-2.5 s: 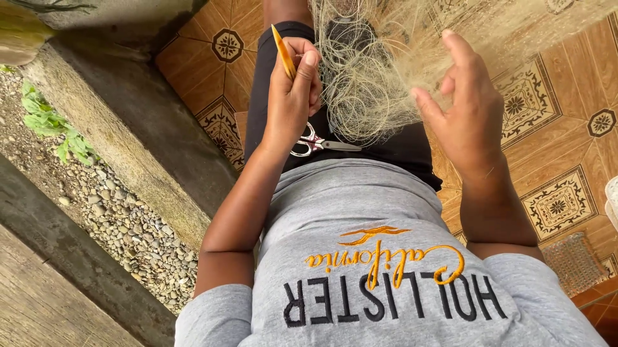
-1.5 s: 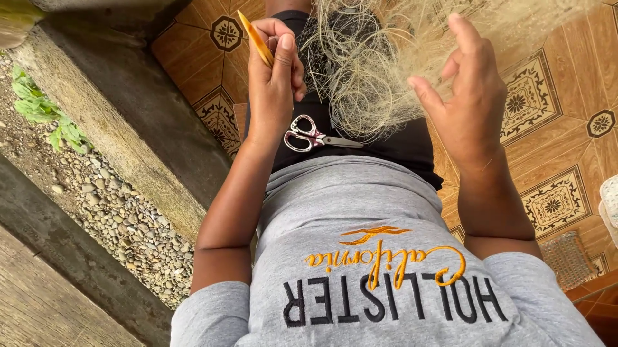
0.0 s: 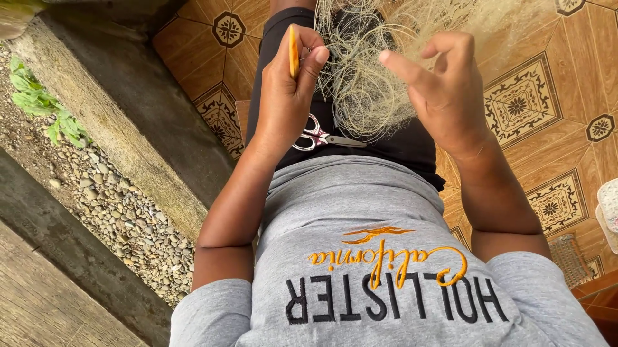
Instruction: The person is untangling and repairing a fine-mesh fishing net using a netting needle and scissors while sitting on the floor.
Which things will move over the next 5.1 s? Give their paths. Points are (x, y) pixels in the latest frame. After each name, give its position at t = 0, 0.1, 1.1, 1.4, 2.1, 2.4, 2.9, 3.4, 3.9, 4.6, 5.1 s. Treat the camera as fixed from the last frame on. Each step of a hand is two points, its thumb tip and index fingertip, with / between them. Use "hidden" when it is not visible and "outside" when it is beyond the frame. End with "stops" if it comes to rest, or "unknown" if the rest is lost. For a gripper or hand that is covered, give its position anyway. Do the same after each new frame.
orange netting needle: (294, 58) (294, 57) (296, 58) (298, 61) (350, 94) (345, 85) (347, 107) (348, 98) (346, 104) (332, 100) (304, 127)
pale fine-mesh fishing net: (391, 48) (391, 47) (399, 36) (406, 16) (405, 11) (406, 17) (411, 13) (408, 17) (419, 15) (408, 23) (399, 28)
left hand: (325, 49)/(324, 56) (325, 49)/(325, 54) (330, 55)/(332, 42) (324, 62)/(328, 42) (394, 90)/(397, 70) (386, 83)/(388, 73) (392, 84)/(392, 90) (371, 87)/(380, 71) (366, 99)/(376, 82) (355, 99)/(360, 83) (319, 126)/(319, 125)
right hand: (426, 63)/(384, 54) (414, 66)/(376, 61) (400, 70)/(401, 71) (399, 83)/(396, 86) (406, 84)/(405, 83) (406, 82)/(406, 81) (391, 90)/(393, 93) (392, 91)/(394, 88) (403, 91)/(399, 50) (372, 92)/(375, 87) (398, 82)/(406, 79)

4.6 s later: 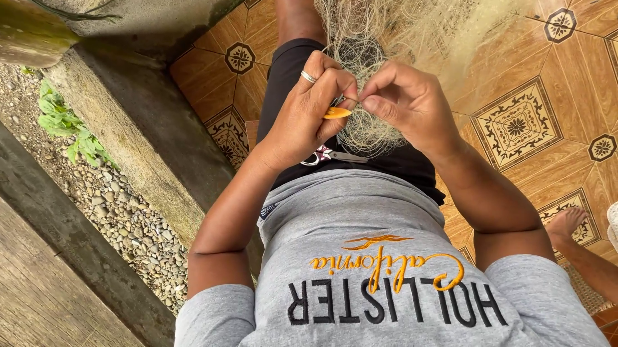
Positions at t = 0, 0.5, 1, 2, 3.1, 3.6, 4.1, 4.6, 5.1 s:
orange netting needle: (328, 114) (304, 139) (279, 182) (331, 174) (332, 173) (332, 174) (308, 173) (341, 134) (355, 71)
metal scissors: (327, 154) (327, 154) (309, 169) (347, 155) (345, 151) (344, 151) (335, 162) (308, 167) (308, 167)
pale fine-mesh fishing net: (396, 43) (389, 48) (401, 32) (399, 13) (396, 21) (395, 22) (395, 23) (399, 24) (403, 19)
left hand: (349, 112)/(353, 98) (319, 138)/(319, 137) (293, 186)/(301, 163) (355, 178)/(352, 142) (351, 174)/(354, 142) (350, 176)/(354, 144) (325, 178)/(334, 153) (365, 133)/(363, 126) (380, 75)/(383, 68)
right hand: (366, 105)/(368, 101) (390, 96)/(397, 93) (404, 85)/(408, 84) (393, 108)/(396, 108) (389, 110)/(396, 112) (389, 113)/(397, 114) (402, 105)/(404, 103) (433, 96)/(436, 96) (442, 67)/(445, 70)

